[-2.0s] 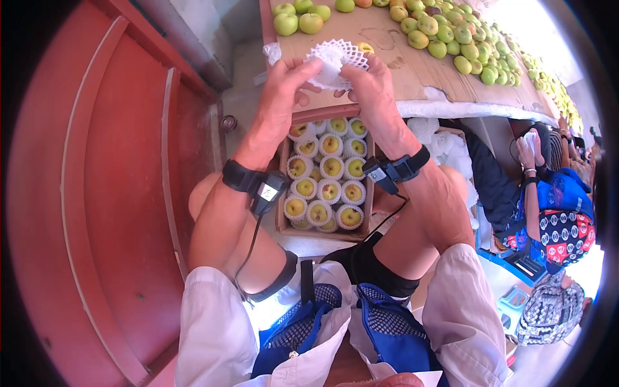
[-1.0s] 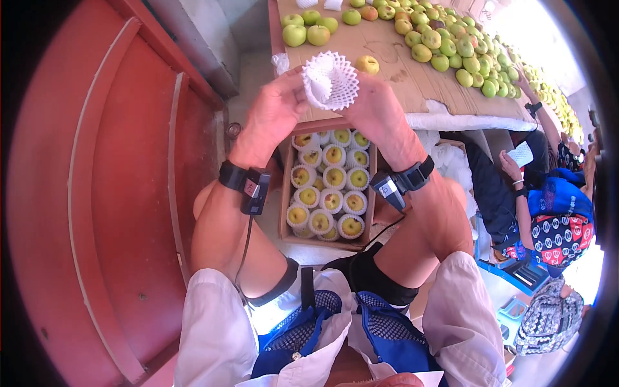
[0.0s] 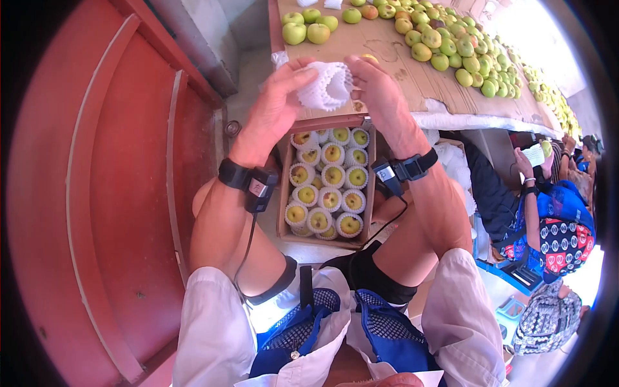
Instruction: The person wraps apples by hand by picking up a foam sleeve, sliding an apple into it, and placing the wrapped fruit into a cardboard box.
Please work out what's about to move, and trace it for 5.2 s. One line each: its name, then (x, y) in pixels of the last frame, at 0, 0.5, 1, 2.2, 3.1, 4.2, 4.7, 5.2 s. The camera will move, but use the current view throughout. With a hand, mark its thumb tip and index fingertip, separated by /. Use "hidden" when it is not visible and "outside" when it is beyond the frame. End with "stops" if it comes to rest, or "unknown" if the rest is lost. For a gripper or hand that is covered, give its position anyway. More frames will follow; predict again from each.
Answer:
white foam net sleeve: (325, 86) (321, 79) (323, 80) (345, 95) (373, 55) (363, 59) (368, 52) (367, 47)
yellow apple: (369, 61) (369, 61) (369, 61) (369, 61) (369, 61) (363, 55) (368, 47) (367, 41)
left hand: (309, 70)/(318, 62) (320, 77)/(306, 58) (296, 59)/(318, 62) (327, 80)/(340, 78) (364, 42)/(371, 46) (347, 42)/(345, 47) (350, 36)/(351, 41) (343, 30)/(347, 32)
right hand: (354, 57)/(342, 60) (338, 73)/(334, 85) (351, 69)/(344, 70) (359, 83)/(349, 88) (386, 43)/(377, 45) (378, 42)/(376, 52) (386, 29)/(384, 37) (388, 24)/(381, 29)

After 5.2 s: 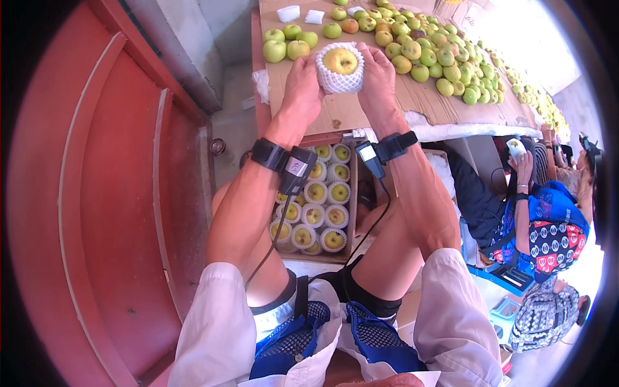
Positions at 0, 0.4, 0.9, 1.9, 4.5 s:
white foam net sleeve: (340, 70) (340, 67) (347, 69) (343, 65) (276, 181)
yellow apple: (340, 63) (340, 60) (348, 62) (343, 61) (276, 179)
left hand: (316, 53)/(321, 54) (312, 51)/(326, 53) (336, 52)/(339, 60) (338, 58)/(339, 55) (239, 78)/(253, 85)
right hand: (361, 43)/(355, 49) (367, 42)/(354, 49) (370, 39)/(358, 44) (374, 43)/(359, 49) (280, 188)/(278, 167)

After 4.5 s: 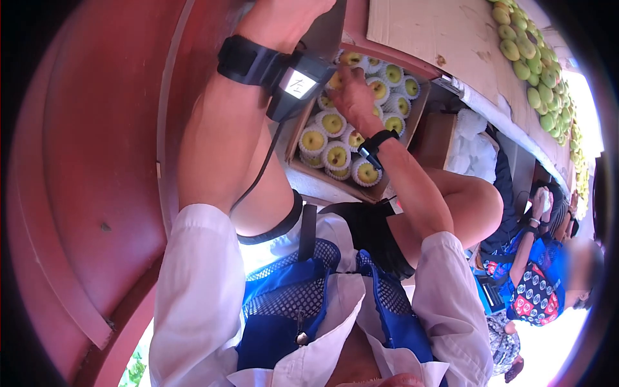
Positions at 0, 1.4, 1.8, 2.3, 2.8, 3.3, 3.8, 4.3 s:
white foam net sleeve: (331, 82) (348, 83) stops
yellow apple: (333, 80) (346, 80) stops
white foam net sleeve: hidden hidden hidden hidden hidden hidden (481, 218) (518, 202)
white foam net sleeve: hidden hidden hidden hidden hidden (498, 211) (488, 211) (534, 202)
left hand: outside outside outside outside outside outside outside (497, 50)/(491, 46)
right hand: (333, 93)/(341, 68) (568, 291)/(582, 256) (502, 216)/(505, 204) (470, 124)/(489, 123) (475, 139)/(483, 138) (494, 210)/(493, 206) (482, 214)/(486, 207) (533, 205)/(526, 187)

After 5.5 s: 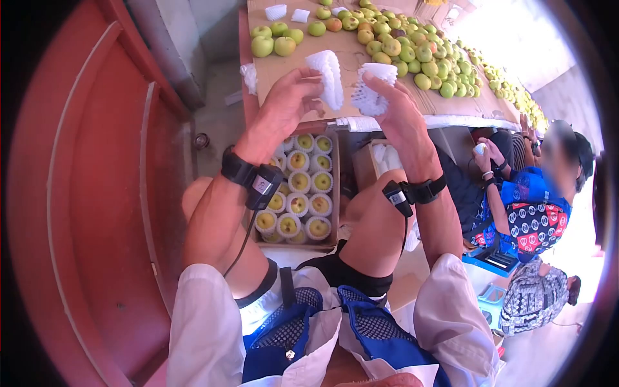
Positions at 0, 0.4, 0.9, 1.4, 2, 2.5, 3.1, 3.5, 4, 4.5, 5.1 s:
white foam net sleeve: (327, 77) (322, 73) (326, 78) (327, 74) (327, 83) (338, 97) (336, 102) (328, 103) (318, 100) (326, 108) (327, 100)
white foam net sleeve: (373, 88) (352, 96) (347, 99) (365, 98) (358, 105) (366, 107) (366, 120) (358, 119) (346, 128) (351, 109) (365, 111)
left hand: (320, 84)/(323, 74) (312, 82)/(310, 73) (312, 83)/(314, 79) (302, 80)/(302, 75) (308, 83)/(309, 78) (317, 96)/(320, 86) (306, 102)/(311, 94) (316, 94)/(310, 91) (305, 90)/(300, 91) (317, 116)/(313, 109) (322, 105)/(313, 95)
right hand: (371, 74)/(361, 72) (334, 88)/(332, 85) (332, 93)/(332, 84) (357, 90)/(351, 76) (347, 96)/(344, 90) (354, 94)/(351, 91) (361, 102)/(352, 96) (345, 106)/(345, 100) (336, 113)/(331, 113) (339, 97)/(342, 95) (352, 96)/(349, 95)

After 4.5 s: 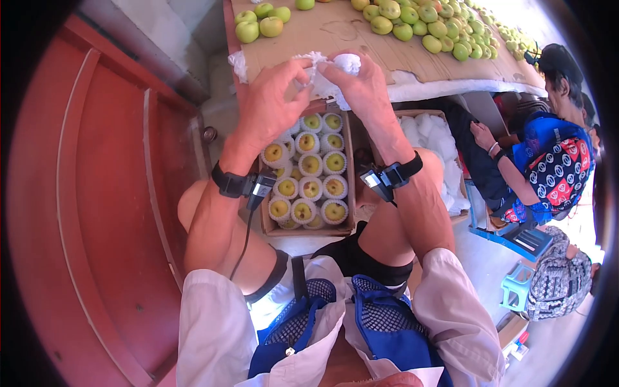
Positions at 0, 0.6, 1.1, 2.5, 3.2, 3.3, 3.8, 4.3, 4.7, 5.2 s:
white foam net sleeve: (315, 75) (315, 67) (312, 66) (306, 63) (321, 60) (318, 63) (310, 68) (304, 67) (294, 70) (279, 66)
white foam net sleeve: (345, 74) (360, 73) (355, 81) (357, 64) (361, 57) (358, 59) (349, 51) (342, 58) (328, 68) (309, 80)
left hand: (307, 85)/(300, 78) (309, 72)/(300, 65) (296, 57)/(299, 56) (288, 66)/(293, 57) (302, 61)/(306, 44) (312, 68)/(315, 52) (304, 58)/(307, 50) (309, 67)/(305, 52) (301, 69)/(300, 54) (290, 64)/(295, 54)
right hand: (328, 61)/(333, 60) (342, 59)/(340, 59) (342, 67)/(338, 66) (334, 59)/(338, 57) (334, 57)/(340, 53) (332, 58)/(338, 53) (321, 61)/(331, 50) (321, 69)/(329, 54) (316, 76)/(319, 61) (304, 84)/(301, 68)

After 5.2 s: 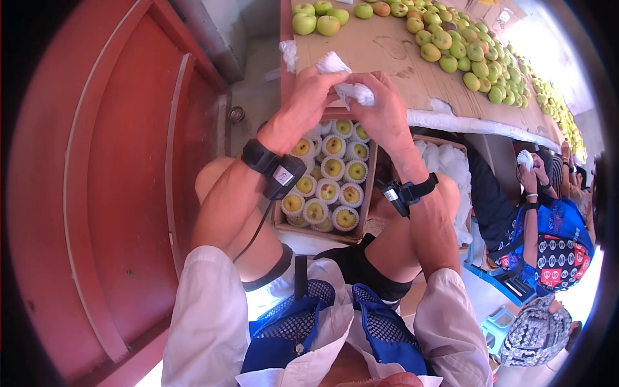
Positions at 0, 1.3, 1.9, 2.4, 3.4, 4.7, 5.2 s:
white foam net sleeve: (333, 72) (334, 85) (346, 83) (325, 70) (341, 77) (307, 91) (305, 95)
white foam net sleeve: (359, 94) (383, 97) (369, 93) (361, 76) (356, 94) (344, 78) (340, 83)
left hand: (344, 73)/(350, 64) (365, 78)/(362, 76) (365, 92)/(357, 76) (350, 74)/(342, 61) (346, 80)/(345, 65) (320, 60)/(325, 62) (322, 60)/(325, 67)
right hand: (353, 96)/(353, 79) (403, 65)/(365, 69) (399, 63)/(367, 65) (376, 80)/(371, 83) (363, 96)/(361, 85) (366, 89)/(374, 79) (361, 91)/(365, 76)

